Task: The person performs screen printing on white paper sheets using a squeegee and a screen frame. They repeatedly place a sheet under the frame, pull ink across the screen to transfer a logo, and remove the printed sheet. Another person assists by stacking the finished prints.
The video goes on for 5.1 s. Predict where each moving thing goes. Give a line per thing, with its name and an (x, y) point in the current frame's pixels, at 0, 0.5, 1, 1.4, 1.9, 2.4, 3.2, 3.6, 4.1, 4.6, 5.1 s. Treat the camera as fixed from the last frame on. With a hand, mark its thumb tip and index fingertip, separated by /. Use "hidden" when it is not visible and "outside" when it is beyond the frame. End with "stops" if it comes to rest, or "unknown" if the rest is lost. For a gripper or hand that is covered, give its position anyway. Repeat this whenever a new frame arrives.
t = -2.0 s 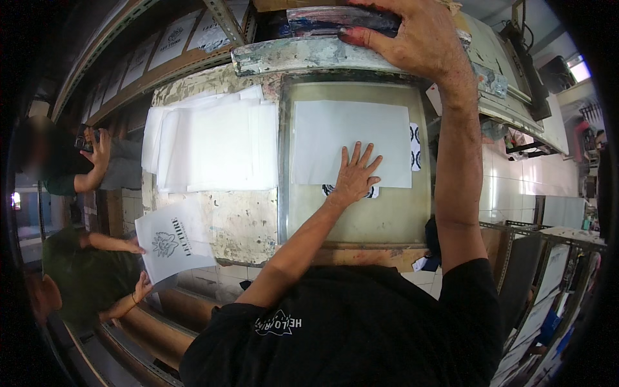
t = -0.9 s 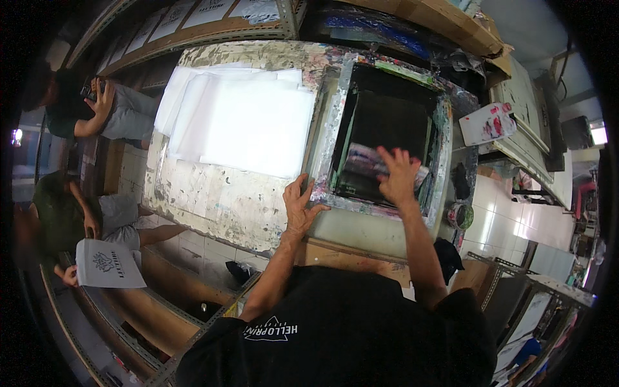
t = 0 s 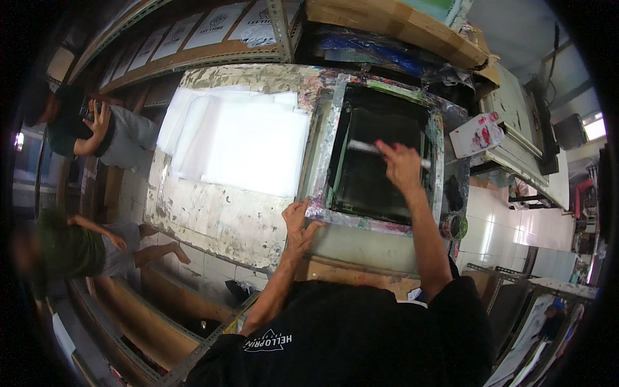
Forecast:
ink-stained screen printing frame: (381, 155) (409, 127) (420, 81) (406, 77) (402, 74) (400, 73) (425, 87) (419, 91) (382, 158) stops
ink-stained squeegee: (389, 154) (409, 123) (422, 66) (421, 67) (420, 65) (419, 63) (418, 63) (414, 66) (382, 201) (392, 132) (392, 128)
white paper sheet: (382, 185) (382, 185) (379, 173) (266, 194) (94, 266) stops
white paper sheet: hidden hidden hidden hidden (253, 138) (248, 134) (375, 167) (377, 170) hidden hidden hidden
left hand: (326, 225)/(308, 199) (325, 169)/(302, 150) (313, 173)/(312, 180) (206, 212)/(211, 212) (262, 163)/(250, 154) (276, 144)/(274, 145) (390, 206)/(398, 188) (393, 204)/(397, 180) (327, 224)/(309, 192) (326, 228)/(312, 202) (327, 227)/(309, 200)
right hand: (387, 158)/(377, 142) (406, 152)/(415, 110) (420, 85)/(430, 52) (426, 87)/(433, 52) (426, 84)/(431, 49) (423, 85)/(431, 50) (424, 81)/(434, 52) (419, 88)/(426, 53) (374, 204)/(370, 180) (388, 143)/(386, 115) (391, 132)/(383, 116)

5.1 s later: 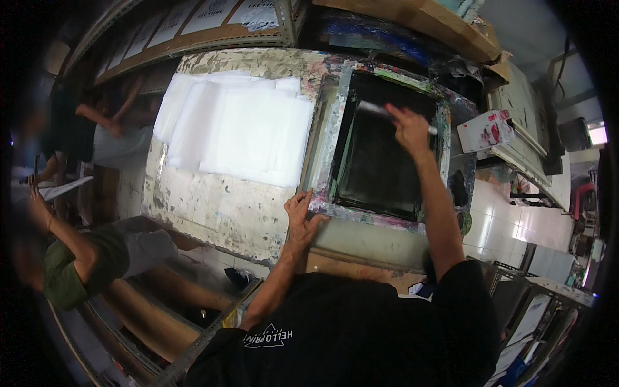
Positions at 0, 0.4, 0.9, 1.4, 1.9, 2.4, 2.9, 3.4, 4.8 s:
ink-stained screen printing frame: (385, 148) (402, 139) (432, 76) (418, 67) (411, 66) (413, 64) (415, 66) (435, 80) (386, 147)
ink-stained squeegee: (398, 118) (399, 184) (435, 59) (437, 58) (434, 58) (433, 56) (435, 56) (429, 56) (397, 85)
white paper sheet: hidden hidden (393, 174) (271, 176) (116, 267) stops
white paper sheet: hidden hidden hidden hidden (242, 142) (236, 135) (319, 143) (379, 155) hidden
left hand: (329, 218)/(311, 190) (331, 190)/(305, 164) (329, 176)/(322, 176) (212, 197)/(215, 197) (178, 226)/(166, 229) (271, 135)/(267, 135) (357, 162)/(350, 143) (400, 192)/(406, 172) (333, 219)/(313, 188)
right hand: (397, 121)/(388, 105) (389, 204)/(395, 173) (434, 82)/(445, 45) (440, 78)/(449, 42) (439, 80)/(446, 42) (439, 80)/(446, 43) (441, 80)/(450, 43) (434, 81)/(443, 42) (395, 88)/(392, 77)

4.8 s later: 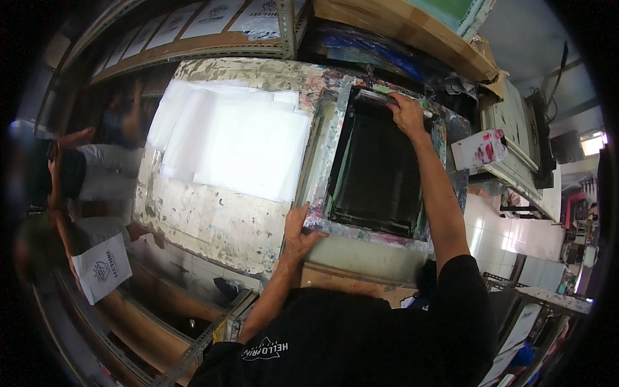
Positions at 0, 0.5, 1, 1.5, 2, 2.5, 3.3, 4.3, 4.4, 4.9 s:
ink-stained screen printing frame: (381, 164) (381, 165) (381, 164) (381, 167) (389, 164) (434, 112) (419, 97) (416, 94) (416, 93) (423, 104)
ink-stained squeegee: (395, 103) (384, 213) (375, 204) (397, 119) (391, 211) (438, 104) (439, 93) stops
white paper sheet: hidden hidden hidden hidden hidden (392, 196) (291, 167) (124, 196) stops
white paper sheet: hidden hidden hidden hidden hidden hidden hidden (235, 138) (234, 135) (354, 154)
left hand: (327, 234)/(307, 203) (327, 233)/(307, 202) (324, 232)/(310, 204) (325, 233)/(309, 203) (325, 226)/(307, 202) (319, 195)/(308, 190) (217, 173)/(219, 170) (257, 161)/(252, 160) (254, 155)/(250, 155) (357, 188)/(362, 173)
right hand: (392, 106)/(390, 94) (380, 220)/(377, 205) (371, 217)/(367, 188) (395, 124)/(393, 101) (383, 217)/(378, 197) (433, 123)/(445, 88) (443, 111)/(452, 76) (444, 115)/(452, 77) (443, 114)/(452, 78) (436, 114)/(446, 78)

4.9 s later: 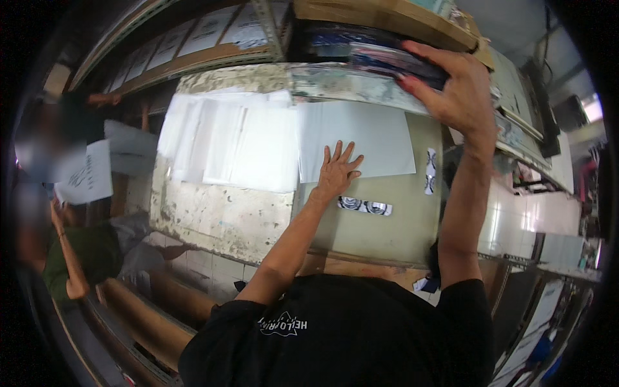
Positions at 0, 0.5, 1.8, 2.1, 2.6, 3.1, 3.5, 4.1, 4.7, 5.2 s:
ink-stained screen printing frame: (389, 74) (405, 79) (398, 109) (379, 145) (377, 147) (378, 149) (386, 139) (405, 69) (388, 62) (383, 64)
ink-stained squeegee: (399, 63) (400, 61) (399, 100) (384, 184) (385, 137) (390, 121) (391, 178) (405, 56) (403, 56) (410, 59)
white paper sheet: (353, 141) (371, 160) (372, 172) hidden hidden hidden hidden (374, 162) (206, 139) (172, 156)
left hand: (359, 174)/(362, 159) (369, 196)/(375, 181) (357, 179)/(329, 141) (328, 216)/(310, 186) (326, 221)/(313, 196) (329, 220)/(312, 194) (324, 185)/(306, 166) (317, 171)/(314, 174) (173, 167)/(172, 168) (286, 296)/(282, 293)
right hand: (403, 80)/(407, 46) (405, 79)/(410, 46) (406, 119)/(406, 84) (379, 189)/(374, 169) (383, 149)/(380, 120) (389, 125)/(379, 110) (383, 195)/(387, 165) (406, 73)/(411, 42) (409, 72)/(413, 40) (419, 73)/(419, 41)

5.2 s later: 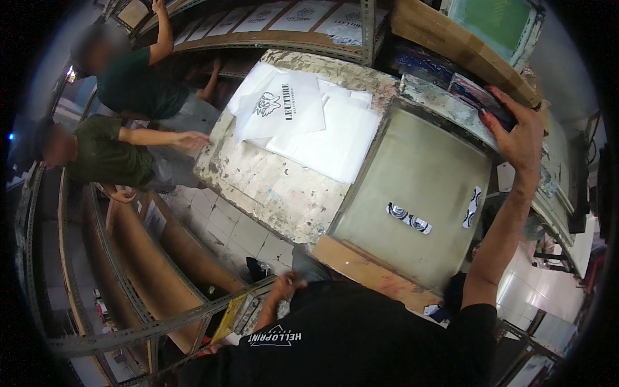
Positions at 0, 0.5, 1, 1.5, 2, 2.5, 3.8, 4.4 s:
ink-stained screen printing frame: (459, 99) (460, 101) (456, 94) (453, 95) (457, 89) (460, 96) (477, 111) (438, 164)
ink-stained squeegee: (481, 101) (478, 98) (476, 93) (478, 97) (479, 90) (481, 95) (477, 95) (437, 197)
white paper sheet: hidden hidden (308, 129) (290, 111) (294, 121) (332, 133) (422, 181) hidden
left hand: (302, 283)/(299, 279) (293, 305)/(291, 306) (306, 166)/(301, 158) (266, 125)/(259, 121) (326, 159)/(321, 153) (374, 173)/(369, 164) (418, 211)/(427, 185) (373, 213)/(363, 175)
right hand: (485, 114)/(491, 88) (484, 109)/(491, 84) (482, 105)/(488, 80) (487, 115)/(493, 86) (490, 110)/(496, 84) (486, 109)/(495, 82) (481, 109)/(489, 87) (433, 200)/(434, 181)

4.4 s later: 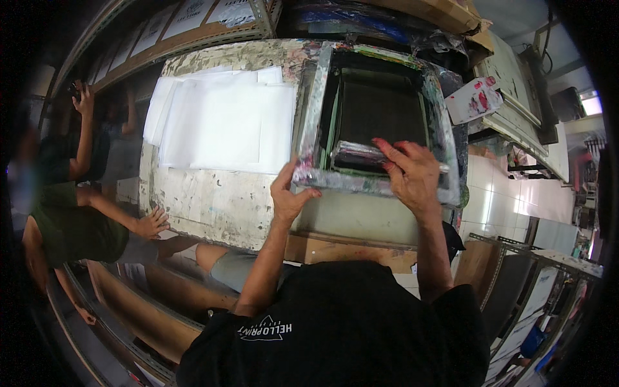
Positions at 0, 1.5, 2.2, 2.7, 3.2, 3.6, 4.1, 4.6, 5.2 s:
ink-stained screen printing frame: (377, 118) (391, 101) (404, 28) (390, 20) (387, 20) (389, 23) (387, 21) (411, 33) (415, 35)
ink-stained squeegee: (387, 158) (398, 116) (406, 9) (409, 10) (409, 9) (409, 11) (405, 9) (404, 9) (408, 13)
white paper sheet: hidden (366, 157) (367, 138) (256, 115) (188, 148) (188, 148) (188, 148) (188, 148) hidden
white paper sheet: hidden hidden hidden hidden hidden (235, 120) (308, 139) (367, 138) (366, 138)
left hand: (321, 194)/(298, 156) (310, 146)/(286, 122) (309, 161)/(303, 156) (190, 157)/(179, 153) (229, 156)/(218, 151) (257, 149)/(251, 144) (340, 162)/(334, 143) (389, 174)/(394, 153) (389, 181)/(394, 162)
right hand: (384, 162)/(378, 141) (392, 141)/(400, 100) (410, 22)/outside (416, 22)/outside (414, 23)/outside (415, 25)/outside (415, 24)/outside (413, 22)/(423, 0) (413, 25)/(421, 2)

